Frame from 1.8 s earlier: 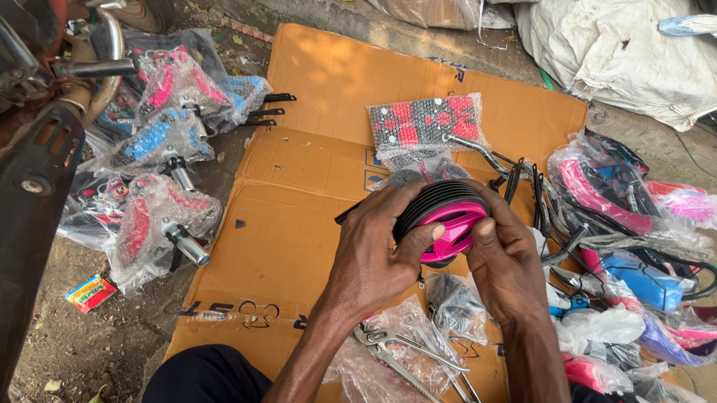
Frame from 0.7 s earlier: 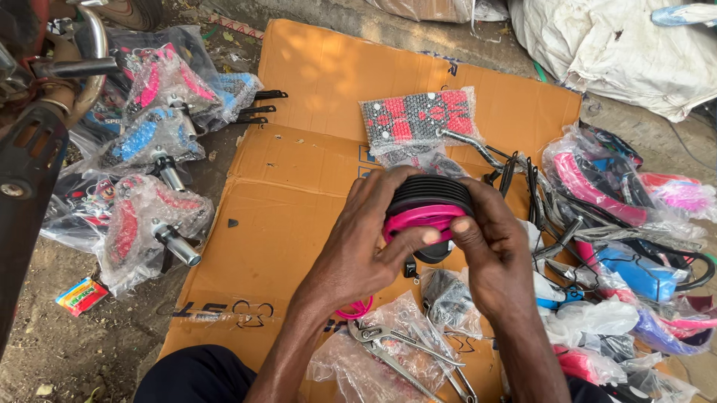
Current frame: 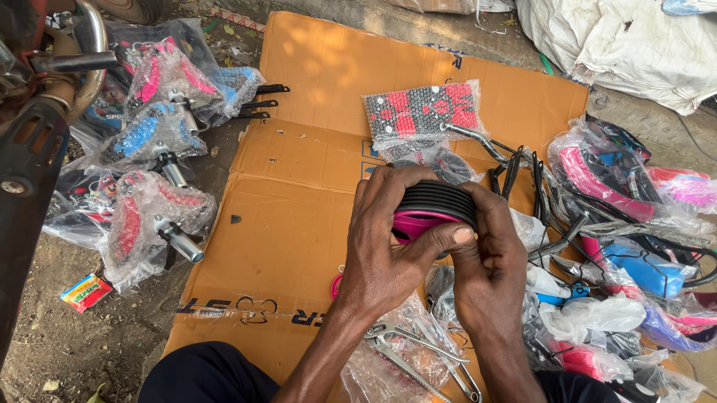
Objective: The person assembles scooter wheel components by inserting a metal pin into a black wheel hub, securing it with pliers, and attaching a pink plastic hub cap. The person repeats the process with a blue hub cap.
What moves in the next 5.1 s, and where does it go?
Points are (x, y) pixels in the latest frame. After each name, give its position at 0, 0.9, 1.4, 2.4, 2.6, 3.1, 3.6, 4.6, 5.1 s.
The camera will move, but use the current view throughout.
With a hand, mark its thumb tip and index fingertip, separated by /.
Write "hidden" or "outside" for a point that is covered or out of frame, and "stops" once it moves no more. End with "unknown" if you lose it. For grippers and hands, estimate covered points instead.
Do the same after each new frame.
black wheel with pink hub cap and bracket: (434, 212) (434, 212) (426, 204) (441, 221) (428, 207) (412, 202) (411, 197) (412, 214) (421, 199)
left hand: (471, 235)/(433, 178) (472, 226)/(434, 178) (447, 249)/(414, 162) (451, 250)/(456, 188) (447, 238)/(420, 170) (455, 236)/(408, 171) (450, 227)/(405, 166) (447, 241)/(415, 178) (439, 233)/(396, 163)
right hand: (451, 225)/(459, 190) (454, 223)/(465, 190) (468, 199)/(459, 166) (477, 221)/(460, 183) (463, 214)/(459, 177) (437, 220)/(443, 177) (430, 206)/(435, 173) (424, 227)/(429, 187) (459, 213)/(452, 188)

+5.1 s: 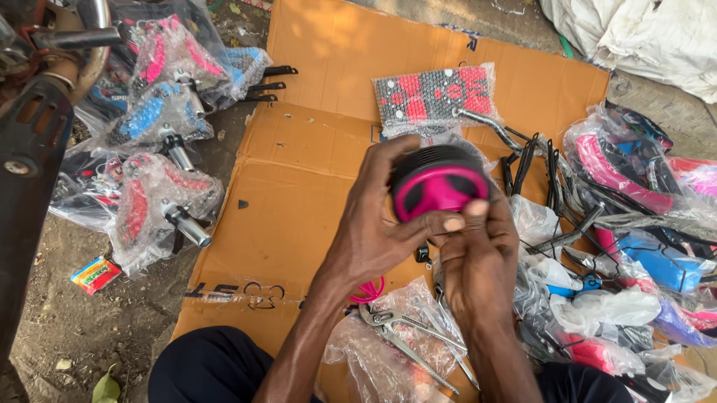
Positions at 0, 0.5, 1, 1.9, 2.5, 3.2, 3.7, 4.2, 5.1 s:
black wheel with pink hub cap and bracket: (439, 187) (434, 208) (437, 210) (434, 210) hidden hidden hidden hidden hidden
black ribbed wheel: (447, 229) (447, 229) (447, 229) (447, 229) (447, 229) (447, 229) (433, 224) (475, 302) (462, 281)
black bent metal bracket: (422, 254) (422, 254) (422, 254) (422, 254) (422, 254) (422, 254) (422, 254) (422, 254) (484, 232)
left hand: (459, 223)/(414, 149) (437, 208)/(425, 173) (470, 230)/(445, 179) (387, 191)/(394, 182) (370, 216)/(371, 218) (353, 218)/(353, 214) (394, 251)/(382, 204) (414, 278)/(424, 248) (440, 240)/(431, 219)
right hand: (479, 202)/(471, 176) (446, 207)/(445, 173) (447, 226)/(446, 186) (460, 264)/(453, 248) (657, 333)/(667, 330) (468, 253)/(470, 242) (438, 243)/(443, 244) (505, 288)/(478, 269) (485, 298)/(478, 256)

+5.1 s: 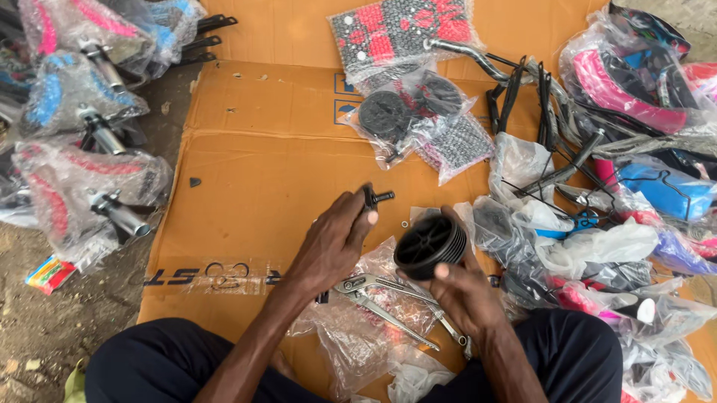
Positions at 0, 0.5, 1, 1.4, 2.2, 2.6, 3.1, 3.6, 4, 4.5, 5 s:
black ribbed wheel: (430, 246) (415, 227) (382, 230) (301, 152) (277, 158) (306, 177) (333, 202) (337, 206) (335, 200) (340, 189) (337, 187)
black bent metal bracket: (356, 224) (371, 239) (328, 237) (294, 235) (273, 259) (268, 255) (262, 250) (263, 253) hidden hidden hidden
small metal washer: (320, 227) (320, 227) (320, 227) (320, 227) (320, 227) (324, 232) (352, 205) (352, 205) (343, 198) stops
metal cotter pin: (332, 216) (332, 216) (332, 216) (332, 216) hidden hidden hidden hidden (361, 200) (354, 193) (346, 193)
left hand: (378, 212)/(372, 186) (378, 250)/(378, 218) (345, 257)/(368, 238) (305, 190)/(300, 168) (271, 173)/(277, 170) (291, 197)/(293, 189) (327, 224)/(312, 204) (334, 233)/(320, 219) (318, 216)/(330, 208) (332, 214)/(322, 182) (331, 211)/(318, 177)
right hand: (439, 271)/(441, 220) (429, 255)/(417, 212) (379, 283)/(377, 204) (406, 217)/(401, 213) (323, 221)/(323, 212) (322, 234)/(323, 230) (352, 208)/(353, 201) (349, 208)/(349, 200) (356, 207)/(355, 188) (352, 196)/(358, 184) (341, 198)/(347, 186)

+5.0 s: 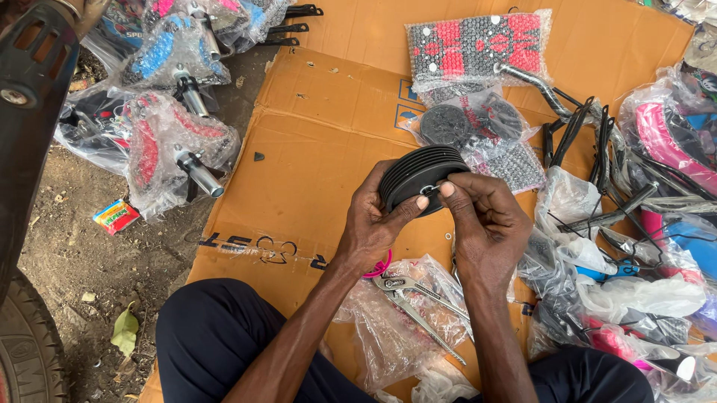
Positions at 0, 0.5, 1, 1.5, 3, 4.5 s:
black ribbed wheel: (423, 181) (422, 198) (424, 200) (426, 195) (431, 195) (419, 194)
silver pliers: (408, 296) (408, 296) (408, 296) (408, 296) (408, 296) (473, 218)
small metal washer: (426, 190) (426, 204) (427, 205) (430, 200) (435, 201) (420, 197)
metal cotter pin: (438, 187) (432, 202) (434, 202) (436, 196) (441, 196) (426, 192)
left hand: (426, 201)/(414, 168) (427, 212)/(420, 185) (429, 213)/(418, 188) (433, 209)/(420, 187) (428, 207)/(425, 184) (411, 200)/(412, 181)
right hand: (446, 190)/(453, 179) (438, 198)/(440, 194) (443, 200)/(442, 191) (448, 198)/(445, 189) (442, 206)/(448, 191) (457, 257)/(475, 215)

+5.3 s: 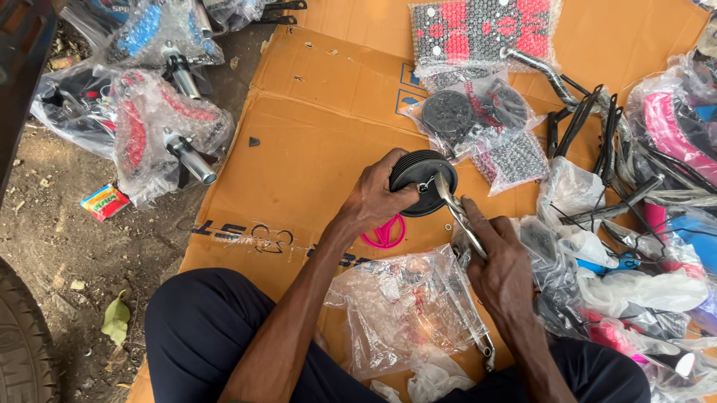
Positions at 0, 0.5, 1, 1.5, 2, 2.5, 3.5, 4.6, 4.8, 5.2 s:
black ribbed wheel: (423, 182) (426, 185) (428, 183) (422, 177) (427, 184) (441, 204) (436, 205) stops
silver pliers: (457, 212) (460, 215) (464, 208) (451, 212) (465, 240) (455, 247) (449, 250) (440, 249) stops
left hand: (417, 186)/(415, 165) (417, 189)/(415, 167) (417, 190)/(415, 172) (415, 186)/(415, 166) (418, 192)/(419, 171) (435, 215)/(434, 195) (431, 217)/(432, 195) stops
right hand: (487, 246)/(472, 200) (494, 239)/(479, 196) (491, 242)/(471, 200) (466, 238)/(457, 206) (461, 285)/(440, 244) (467, 281)/(441, 249) (456, 289)/(437, 243) (427, 261)/(424, 236) (428, 257)/(421, 239) (433, 256)/(423, 238)

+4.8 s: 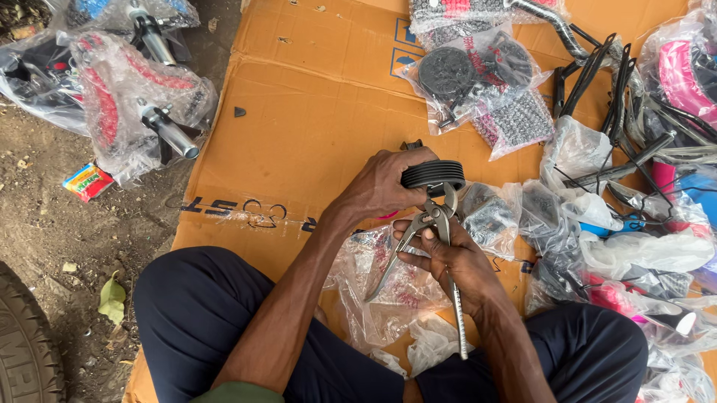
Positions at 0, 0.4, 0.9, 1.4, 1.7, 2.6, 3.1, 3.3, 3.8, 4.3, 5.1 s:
black ribbed wheel: (432, 178) (431, 175) (433, 176) (429, 165) (425, 161) (427, 162) (387, 129) (377, 136) (391, 164) stops
black bent metal bracket: (412, 146) (411, 146) (413, 145) hidden hidden hidden hidden hidden (378, 105) (378, 76) (393, 78)
silver pliers: (437, 223) (439, 222) (438, 222) (436, 216) (443, 213) (439, 211) (462, 239) (457, 254) (480, 241) (533, 238) (433, 215)
small metal washer: hidden hidden hidden hidden hidden hidden (390, 131) (379, 136) (393, 166) stops
metal cotter pin: hidden hidden hidden hidden (428, 169) (405, 147) (392, 135) (383, 142) (398, 164) stops
left hand: (424, 196)/(432, 171) (426, 192)/(429, 169) (427, 193)/(430, 170) (426, 185)/(424, 164) (421, 176)/(424, 152) (421, 178)/(424, 156) (380, 121)/(385, 114) (332, 106)/(365, 115) (373, 132)/(392, 133) (378, 116)/(395, 126) (393, 119)/(406, 131)
right hand: (426, 232)/(418, 214) (431, 231)/(420, 213) (427, 229)/(417, 213) (413, 222)/(407, 220) (428, 219)/(413, 218) (423, 215)/(414, 218) (453, 218)/(438, 219) (449, 253)/(436, 250) (472, 287)/(476, 246) (535, 239)/(511, 212) (434, 249)/(423, 223)

